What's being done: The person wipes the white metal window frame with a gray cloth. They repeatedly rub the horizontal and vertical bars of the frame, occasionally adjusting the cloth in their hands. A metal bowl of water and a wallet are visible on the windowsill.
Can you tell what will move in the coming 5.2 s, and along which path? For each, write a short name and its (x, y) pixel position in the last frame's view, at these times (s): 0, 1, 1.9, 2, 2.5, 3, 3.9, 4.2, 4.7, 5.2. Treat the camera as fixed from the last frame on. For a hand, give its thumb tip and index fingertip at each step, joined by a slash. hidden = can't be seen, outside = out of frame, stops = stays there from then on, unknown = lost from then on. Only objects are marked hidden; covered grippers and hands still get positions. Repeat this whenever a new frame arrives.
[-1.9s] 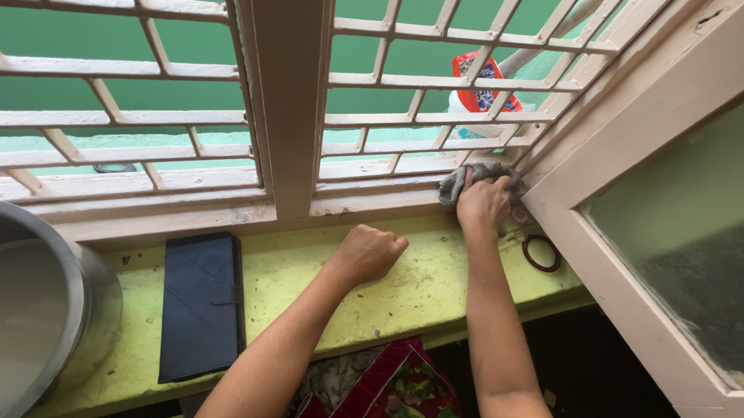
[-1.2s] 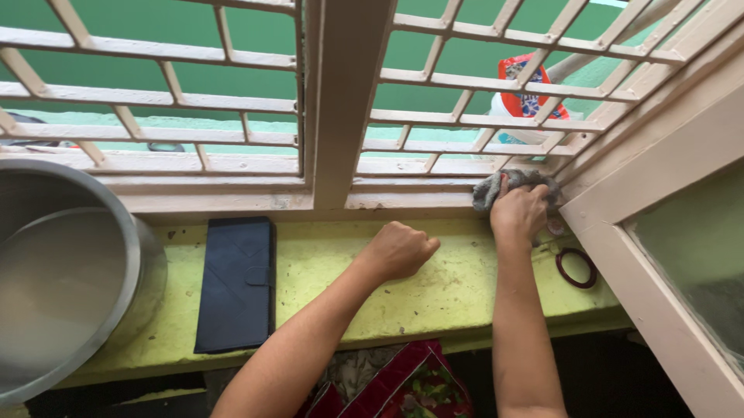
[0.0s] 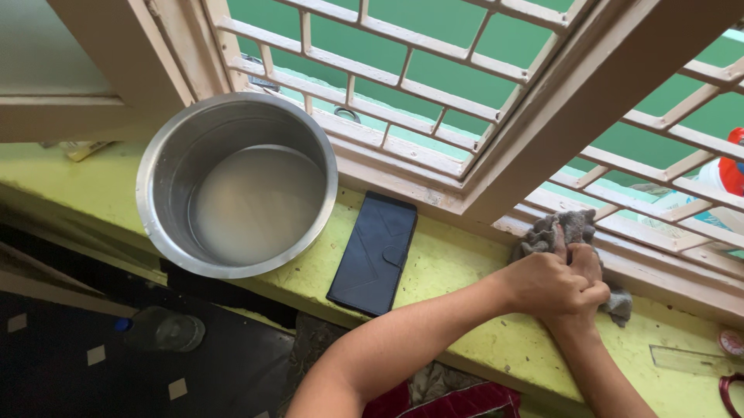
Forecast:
gray cleaning cloth: (560, 237) (559, 236) (544, 229) (545, 230) (549, 231) (556, 243) (529, 223) (526, 238) (536, 251) (517, 242)
left hand: (584, 290)/(586, 293) (594, 295)/(591, 299) (597, 302)/(600, 305) (599, 301)/(601, 304) (606, 315)/(614, 318) (608, 329)/(616, 327) (602, 320)/(606, 322) (606, 317)/(607, 316) (611, 319)/(611, 318) (604, 317)/(608, 317)
right hand: (543, 265)/(565, 249) (554, 240)/(570, 248) (529, 256)/(543, 233) (533, 253)/(542, 234) (547, 254)/(557, 239) (514, 253)/(551, 218) (536, 173)/(536, 175) (533, 190)/(539, 200) (502, 246)/(522, 199) (527, 207)/(529, 186)

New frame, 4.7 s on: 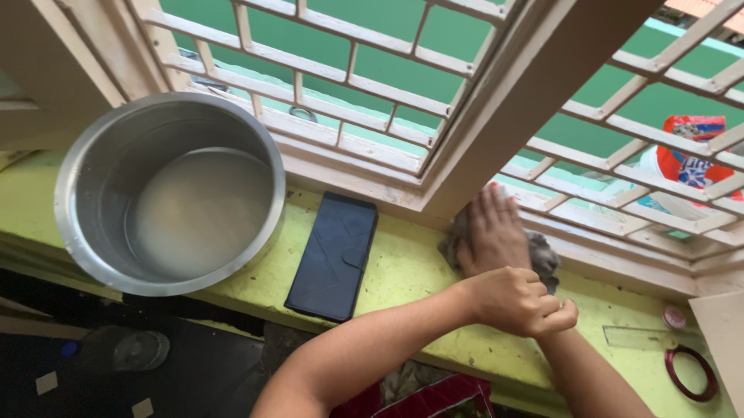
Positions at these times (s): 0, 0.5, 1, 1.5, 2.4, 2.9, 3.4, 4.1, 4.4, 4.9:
gray cleaning cloth: (494, 244) (476, 236) (479, 224) (480, 224) (551, 252) (655, 293) (698, 305) (673, 290) (647, 318) (522, 237)
left hand: (564, 307)/(564, 306) (558, 306)/(561, 305) (556, 306)/(562, 305) (562, 314)/(564, 312) (555, 255)/(547, 248) (573, 312)/(580, 254) (540, 304)/(587, 292) (575, 298)/(584, 273) (551, 320)/(583, 319) (492, 214)/(497, 181)
right hand: (462, 241)/(478, 193) (483, 201)/(485, 180) (490, 171)/(491, 171) (502, 221)/(509, 205) (597, 266)/(599, 263) outside outside outside outside (516, 316)/(520, 303)

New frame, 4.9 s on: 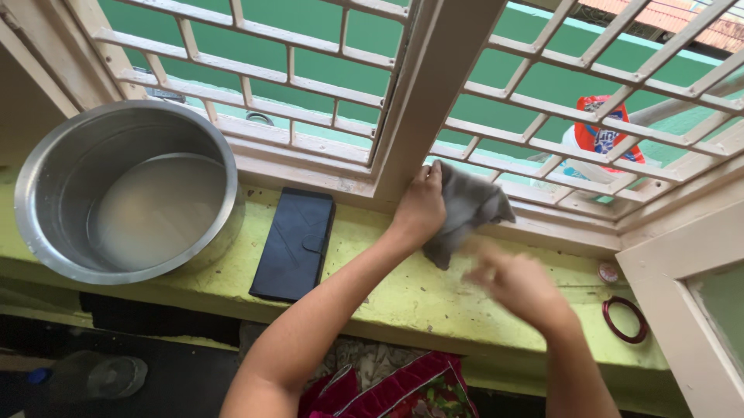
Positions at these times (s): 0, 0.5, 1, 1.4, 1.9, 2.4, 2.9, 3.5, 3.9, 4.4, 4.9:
gray cleaning cloth: (465, 209) (459, 203) (428, 205) (422, 177) (452, 187) (470, 183) (552, 218) (483, 214) (558, 215) (528, 217) (517, 211)
left hand: (437, 192)/(438, 162) (504, 296)/(499, 288) (542, 255)/(542, 246) (461, 200)/(465, 185) (493, 226)/(498, 219) (470, 195)/(476, 186) (467, 198)/(475, 188) (466, 193)/(474, 183) (470, 195)/(480, 186) (464, 205)/(469, 199) (460, 202)/(466, 192)
right hand: (465, 277)/(468, 267) (425, 207)/(434, 172) (413, 180)/(422, 169) (417, 175)/(428, 153) (417, 209)/(421, 175) (414, 228)/(420, 199) (529, 242)/(526, 213) (479, 228)/(470, 205) (575, 221)/(595, 187) (515, 226)/(516, 207) (497, 220)/(509, 202)

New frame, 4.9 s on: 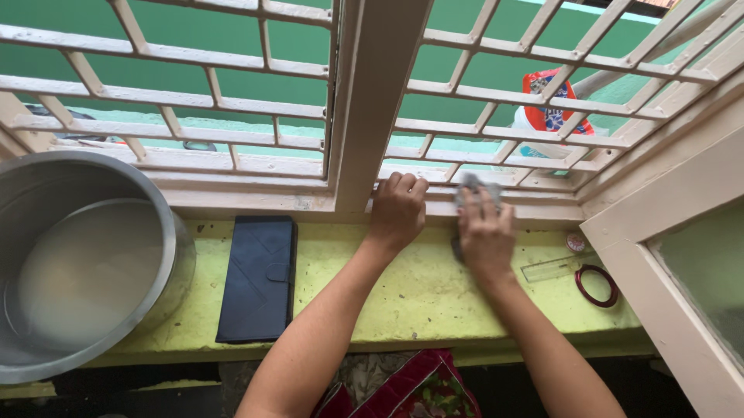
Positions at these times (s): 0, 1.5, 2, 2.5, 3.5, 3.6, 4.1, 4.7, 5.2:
gray cleaning cloth: (477, 197) (473, 210) (468, 198) (491, 182) (535, 183) (538, 181) (551, 196) (580, 183) (522, 190)
left hand: (420, 199)/(424, 187) (439, 234)/(438, 240) (436, 232)/(437, 239) (432, 215)/(436, 217) stops
right hand: (459, 210)/(467, 190) (466, 182)/(467, 173) (446, 158)/(454, 159) (477, 200)/(482, 178) (531, 181)/(533, 175) (535, 180)/(539, 176) (543, 197)/(557, 207) (570, 187)/(578, 188) (516, 189)/(522, 198)

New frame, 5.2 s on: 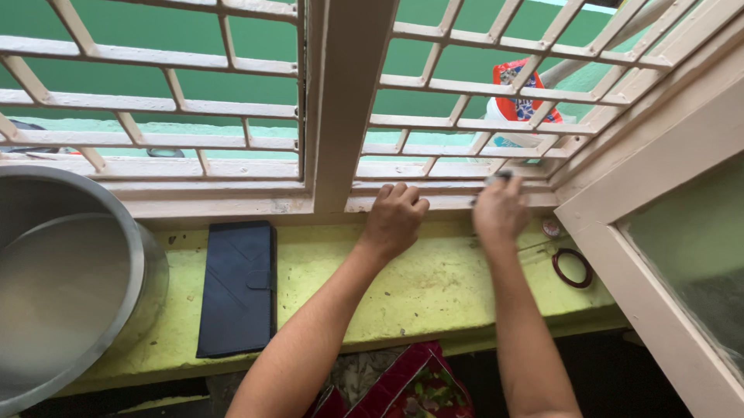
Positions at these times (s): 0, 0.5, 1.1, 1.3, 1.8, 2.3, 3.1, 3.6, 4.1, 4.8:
gray cleaning cloth: (498, 180) (512, 178) (501, 225) (447, 205) (413, 203) (528, 195) (548, 159) (420, 155) (368, 151) (374, 110)
left hand: (410, 210)/(416, 212) (409, 211)/(414, 208) (400, 187)/(409, 173) (389, 180)/(401, 165) (396, 189)/(404, 180) (402, 191)/(408, 187) (405, 197)/(413, 194) (396, 183)/(403, 165) (357, 168)/(339, 155) (349, 180)/(321, 152)
right hand: (492, 179)/(498, 187) (510, 182)/(523, 186) (512, 195)/(520, 197) (451, 199)/(462, 208) (418, 221)/(402, 204) (530, 191)/(538, 194) (562, 153)/(585, 141) (409, 174)/(420, 167) (348, 178)/(354, 155) (374, 117)/(375, 91)

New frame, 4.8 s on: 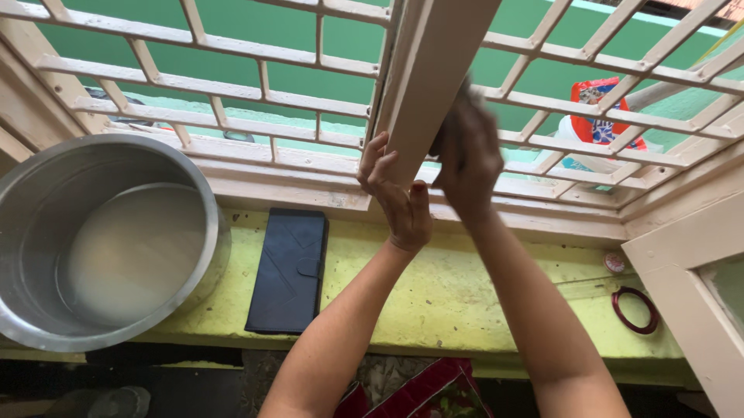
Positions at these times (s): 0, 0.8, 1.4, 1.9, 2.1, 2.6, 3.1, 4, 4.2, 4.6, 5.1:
gray cleaning cloth: (453, 116) (463, 132) (604, 145) (564, 137) (621, 144) (646, 162) (535, 177) (490, 175) (487, 190) (482, 97) (446, 163)
left hand: (418, 182)/(394, 151) (421, 172)/(410, 152) (420, 175)/(412, 154) (454, 198)/(481, 159) (454, 199)/(481, 160) (455, 201)/(479, 160) (455, 204)/(482, 163) (451, 197)/(465, 164) (448, 196)/(463, 174) (395, 166)/(378, 152) (413, 164)/(387, 146)
right hand: (452, 123)/(458, 97) (444, 160)/(448, 143) (598, 164)/(606, 148) (547, 162)/(558, 145) (616, 165)/(629, 147) (643, 175)/(702, 170) (529, 194)/(541, 177) (485, 196)/(495, 178) (439, 194)/(446, 178) (492, 117)/(508, 80) (419, 189)/(424, 159)

